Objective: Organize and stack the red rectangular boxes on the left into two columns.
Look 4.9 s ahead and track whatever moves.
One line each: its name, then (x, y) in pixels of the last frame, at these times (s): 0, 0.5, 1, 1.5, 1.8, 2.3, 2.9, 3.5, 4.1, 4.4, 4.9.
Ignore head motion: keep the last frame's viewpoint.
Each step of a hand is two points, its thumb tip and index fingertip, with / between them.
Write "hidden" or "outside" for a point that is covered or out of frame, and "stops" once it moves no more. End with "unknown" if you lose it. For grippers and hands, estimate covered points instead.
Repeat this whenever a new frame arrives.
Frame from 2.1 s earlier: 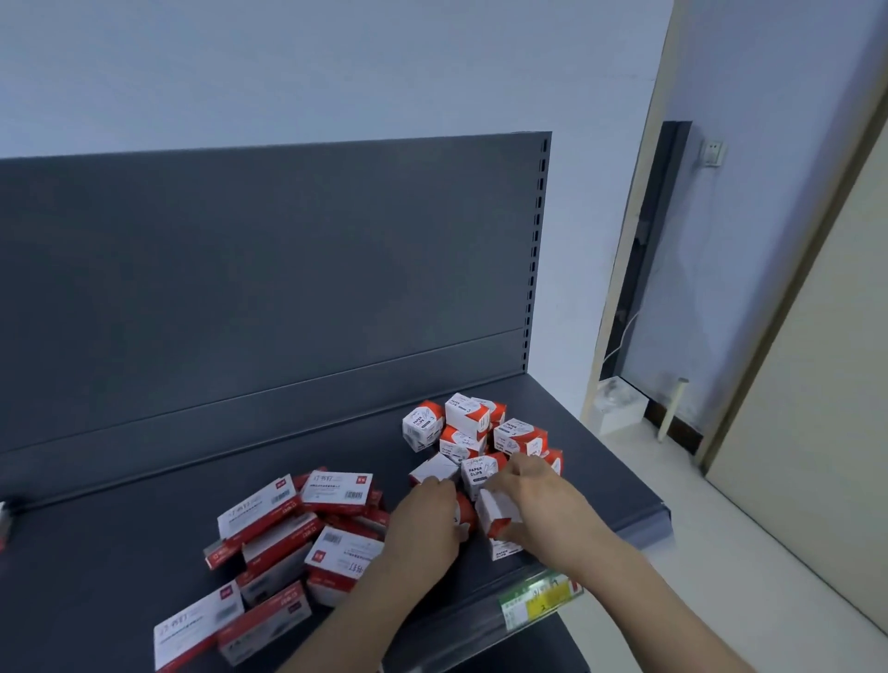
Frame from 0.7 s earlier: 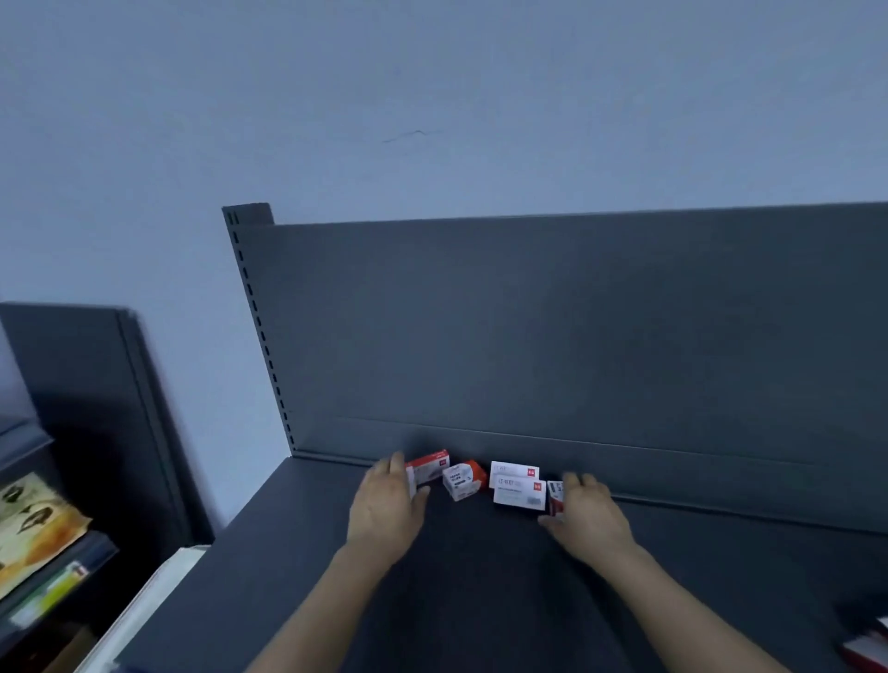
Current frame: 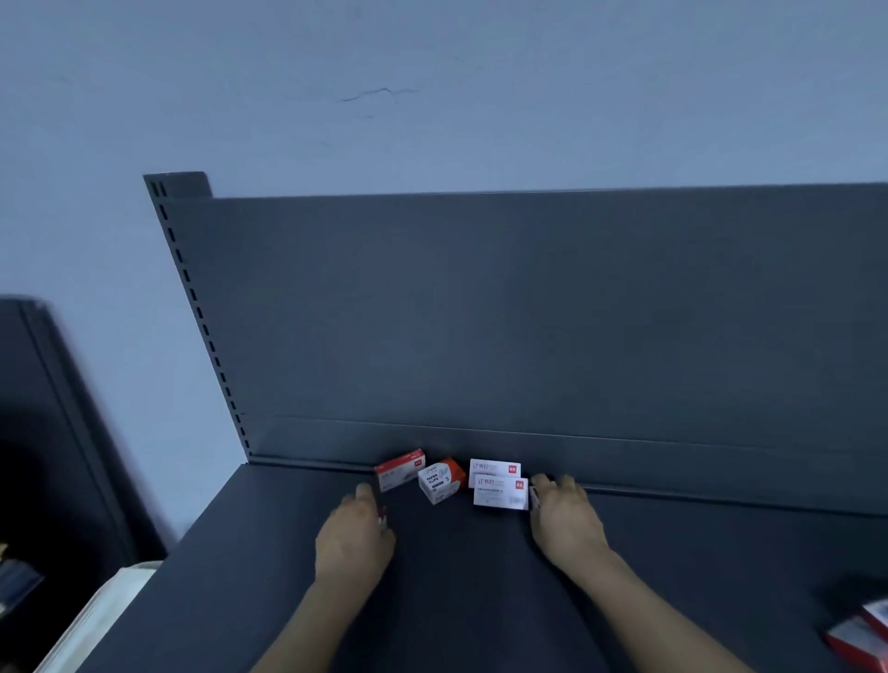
orange and white paper clip box: (382, 519) (524, 455) outside outside outside hidden hidden hidden hidden hidden outside
orange and white paper clip box: (534, 495) (608, 478) outside outside outside hidden hidden hidden hidden hidden hidden
orange and white paper clip box: (441, 480) (441, 480) (441, 480) (441, 480) (441, 480) (441, 480) (441, 480) (454, 473) (449, 489) (528, 439) outside
red and white staple box: (501, 493) (501, 493) (501, 493) (501, 493) (501, 493) (501, 493) (501, 493) (485, 492) (490, 504) (572, 474) outside
left hand: (383, 512)/(369, 503) (518, 453)/(501, 425) outside outside outside outside (474, 496)/(460, 472) (456, 472)/(446, 449) (460, 489)/(452, 486) (539, 442)/(522, 431) outside
right hand: (540, 501)/(536, 482) (615, 485)/(601, 452) outside outside outside outside (530, 498)/(532, 462) (506, 577)/(503, 524) (518, 509)/(504, 485) (599, 481)/(595, 463) outside

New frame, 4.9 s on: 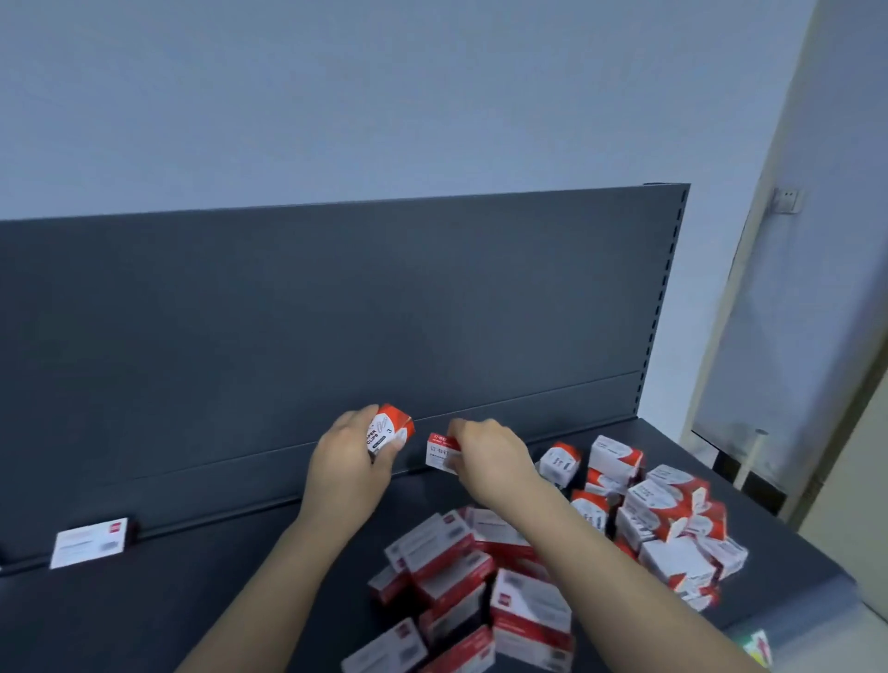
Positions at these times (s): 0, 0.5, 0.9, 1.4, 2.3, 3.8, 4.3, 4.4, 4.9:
orange and white paper clip box: (388, 430) (457, 436) (550, 423) (565, 441) hidden (562, 450) stops
red and white staple box: (444, 452) (471, 505) hidden hidden hidden hidden hidden hidden hidden
red and white staple box: (90, 543) (90, 543) (90, 543) (90, 543) (79, 543) (266, 465) (469, 485) (470, 493) (481, 512)
red and white staple box: hidden hidden hidden hidden outside (215, 452) (395, 500) (393, 512) (382, 548)
left hand: (400, 424)/(385, 413) (472, 429)/(456, 419) (562, 423)/(549, 424) (572, 409)/(540, 394) outside (197, 455)/(205, 453) (368, 509)/(378, 513) (361, 526)/(374, 527) (373, 544)/(366, 525)
right hand: (457, 447)/(459, 436) (489, 491)/(493, 499) (587, 399)/(586, 390) (573, 400)/(574, 365) (68, 538)/(81, 510) (235, 495)/(269, 455) (496, 484)/(483, 478) (498, 493)/(486, 488) (468, 526)/(479, 504)

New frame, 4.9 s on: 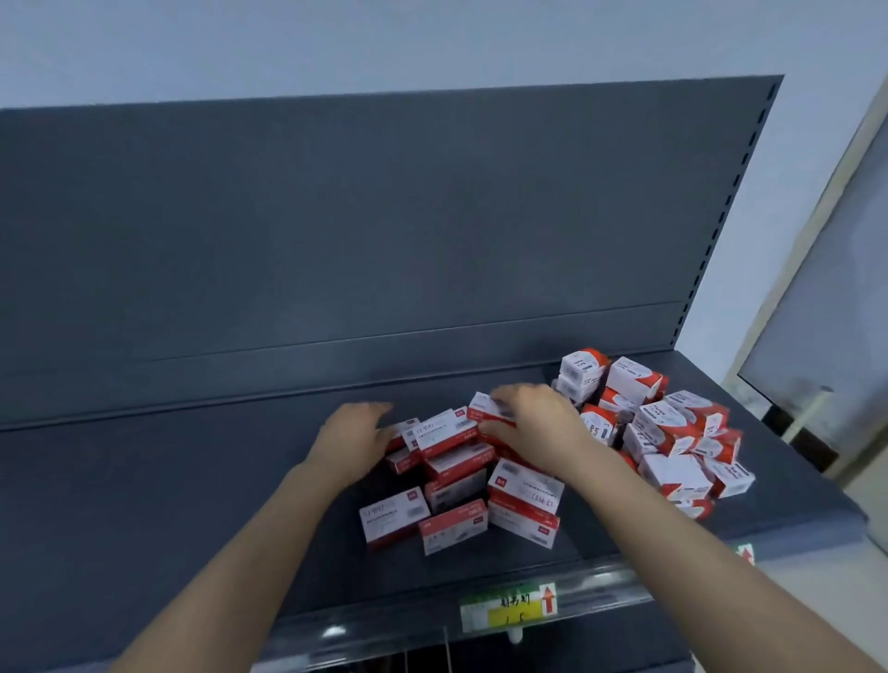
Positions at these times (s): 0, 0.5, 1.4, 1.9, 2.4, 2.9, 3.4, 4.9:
red and white staple box: (454, 527) (458, 523) (444, 553) (466, 561) (475, 563) stops
red and white staple box: (526, 488) (525, 485) (526, 539) (538, 549) (543, 554) stops
red and white staple box: (394, 516) (394, 516) (394, 516) (394, 516) (394, 516) (396, 510) (390, 511) (467, 542)
red and white staple box: (522, 523) (522, 523) (522, 523) (522, 523) (522, 523) (509, 508) (534, 527) (544, 520)
red and white staple box: hidden hidden (516, 484) (516, 484) (516, 484) (516, 484) (516, 484) (543, 488)
left hand: (394, 425)/(390, 411) (454, 522)/(447, 479) (459, 542)/(465, 519) (484, 556)/(489, 529) (501, 562)/(501, 525) (412, 522)/(386, 482) (403, 535)/(394, 495) (437, 486)/(428, 474)
right hand: (478, 418)/(491, 402) (521, 496)/(551, 459) (525, 551)/(540, 531) (541, 564)/(544, 539) (546, 565)/(543, 546) (494, 508)/(490, 478) (514, 527)/(503, 510) (559, 499)/(558, 490)

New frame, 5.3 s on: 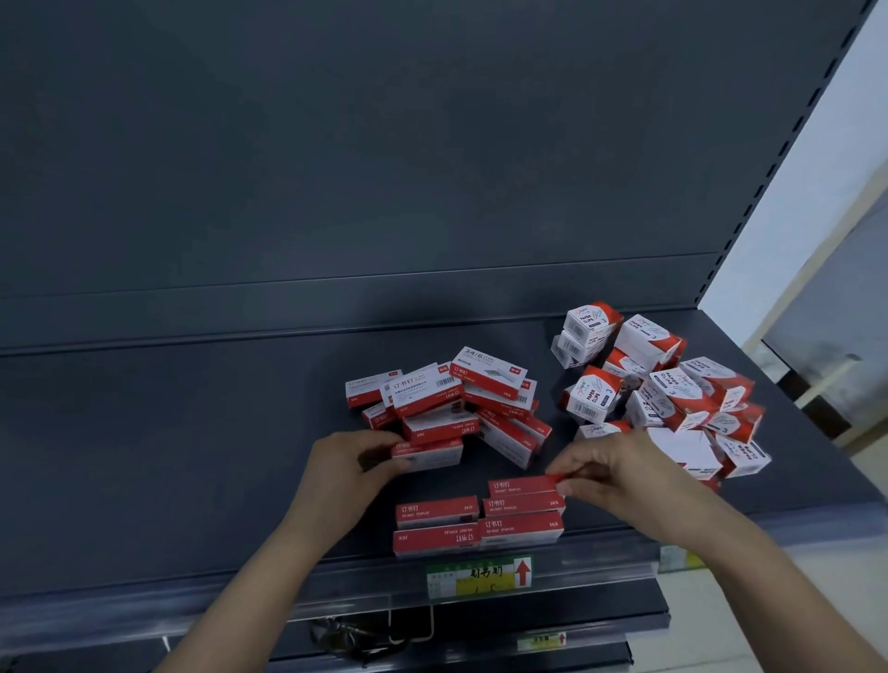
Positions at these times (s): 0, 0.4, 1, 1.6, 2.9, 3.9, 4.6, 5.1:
red and white staple box: (488, 372) (488, 372) (488, 372) (488, 372) (485, 362) (489, 455) (509, 455) (509, 455)
red and white staple box: (427, 455) (438, 488) stops
red and white staple box: (441, 425) (441, 425) (430, 428) (429, 456) (436, 475) stops
red and white staple box: (506, 441) (506, 441) (488, 429) (503, 455) (513, 466) stops
red and white staple box: (425, 389) (425, 389) (425, 389) (425, 389) (435, 384) (446, 459) (430, 462) (430, 462)
red and white staple box: (388, 395) (388, 395) (388, 395) (388, 395) (388, 395) (388, 395) (420, 379) (419, 384)
red and white staple box: (505, 397) (505, 397) (505, 397) (505, 397) (505, 397) (505, 397) (491, 383) (490, 386)
left hand: (411, 462)/(419, 441) (416, 499)/(432, 490) (416, 438)/(413, 416) (413, 452)/(418, 437) (442, 402)/(433, 363) (450, 450)/(456, 447) (433, 392)/(418, 376) (425, 385)/(420, 371)
right hand: (554, 490)/(539, 482) (510, 425)/(508, 405) (505, 431)/(495, 412) (516, 443)/(509, 429) (465, 377)/(477, 340) (490, 452)/(483, 457) (480, 393)/(485, 363) (475, 412)/(481, 364)

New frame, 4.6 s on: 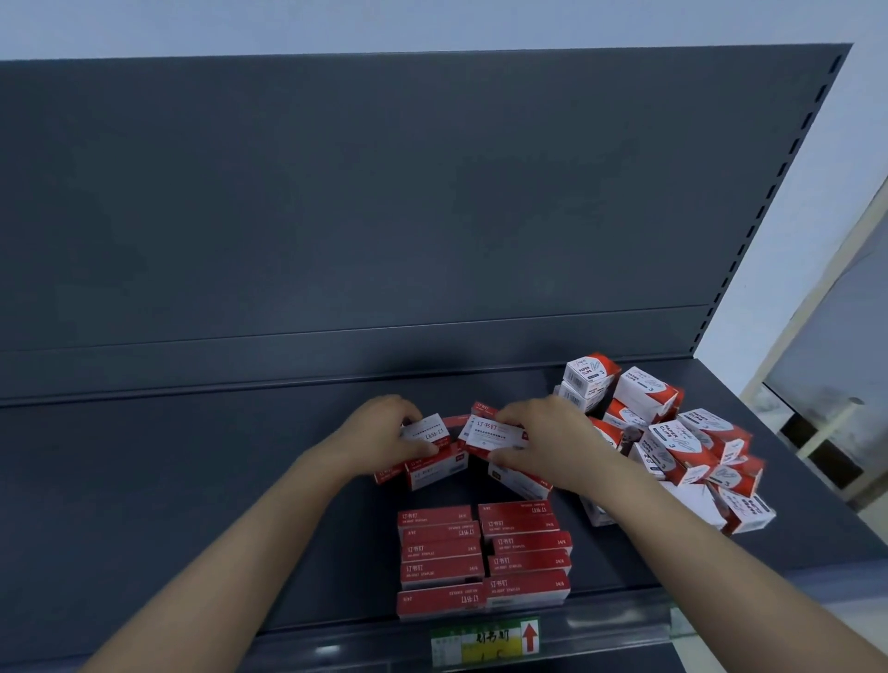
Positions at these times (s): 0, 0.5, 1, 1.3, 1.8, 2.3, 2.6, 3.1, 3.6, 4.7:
red and white staple box: (425, 432) (423, 436) (426, 469) (416, 493) (425, 503) stops
red and white staple box: (494, 436) (493, 439) (491, 472) (482, 482) (492, 498) (503, 496) stops
red and white staple box: (437, 466) (437, 466) (437, 466) (437, 466) (437, 466) (448, 461) (443, 457) (435, 481) (431, 488) (431, 488)
red and white staple box: hidden (483, 426) (483, 426) (483, 426) (483, 426) (486, 433) (487, 426) (482, 480) (501, 482) (501, 482)
red and white staple box: (388, 473) (388, 473) (388, 473) (388, 473) (388, 473) hidden hidden hidden (407, 463) (441, 467)
red and white staple box: hidden hidden hidden hidden hidden hidden hidden (491, 439) (501, 448) (488, 459)
left hand: (437, 444)/(422, 427) (429, 437)/(425, 423) (426, 465)/(424, 453) (414, 502)/(411, 490) (420, 492)/(438, 497) (458, 451)/(440, 438) (456, 454)/(434, 455) (447, 480)/(442, 477) (406, 448)/(383, 445) (444, 470)/(441, 464)
right hand: (483, 446)/(488, 415) (478, 465)/(483, 416) (480, 464)/(484, 447) (476, 474)/(475, 462) (494, 492)/(482, 492) (479, 430)/(495, 408) (477, 441)/(488, 405) (479, 472)/(471, 468) (505, 433)/(516, 422) (495, 464)/(489, 445)

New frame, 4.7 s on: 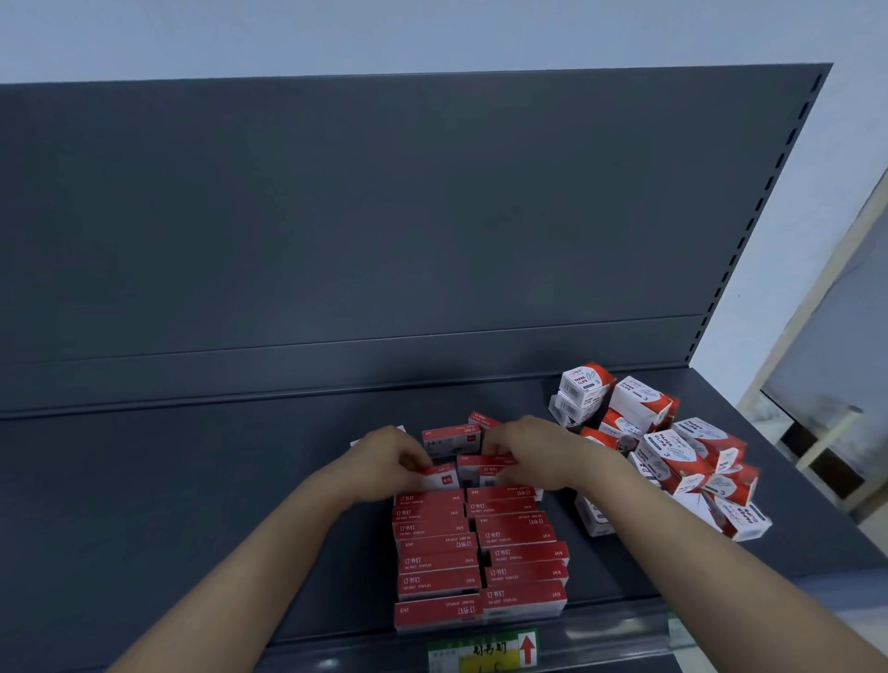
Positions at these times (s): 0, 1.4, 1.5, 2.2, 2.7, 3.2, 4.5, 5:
red and white staple box: (451, 440) (451, 440) (451, 440) (451, 440) (451, 440) (437, 439) (431, 458) (435, 461)
red and white staple box: (377, 436) (381, 448) (381, 444) (430, 438) (436, 458) (431, 463) (431, 463) (434, 473)
red and white staple box: hidden (463, 467) (454, 468) (433, 471) (433, 471) (433, 471) (433, 471) (434, 480)
red and white staple box: (484, 422) (484, 422) (484, 422) (494, 431) (485, 460) stops
left hand: (441, 480)/(438, 474) (383, 463)/(379, 435) (377, 448)/(380, 433) (429, 431)/(438, 424) (443, 453)/(449, 444) (427, 434)/(421, 419) (444, 412)/(446, 412) (403, 445)/(447, 468)
right hand: (492, 475)/(486, 456) (483, 460)/(481, 463) (479, 460)/(470, 465) (491, 428)/(509, 416) (499, 458)/(487, 452) (459, 450)/(454, 433) (492, 434)/(494, 418) (514, 454)/(513, 438)

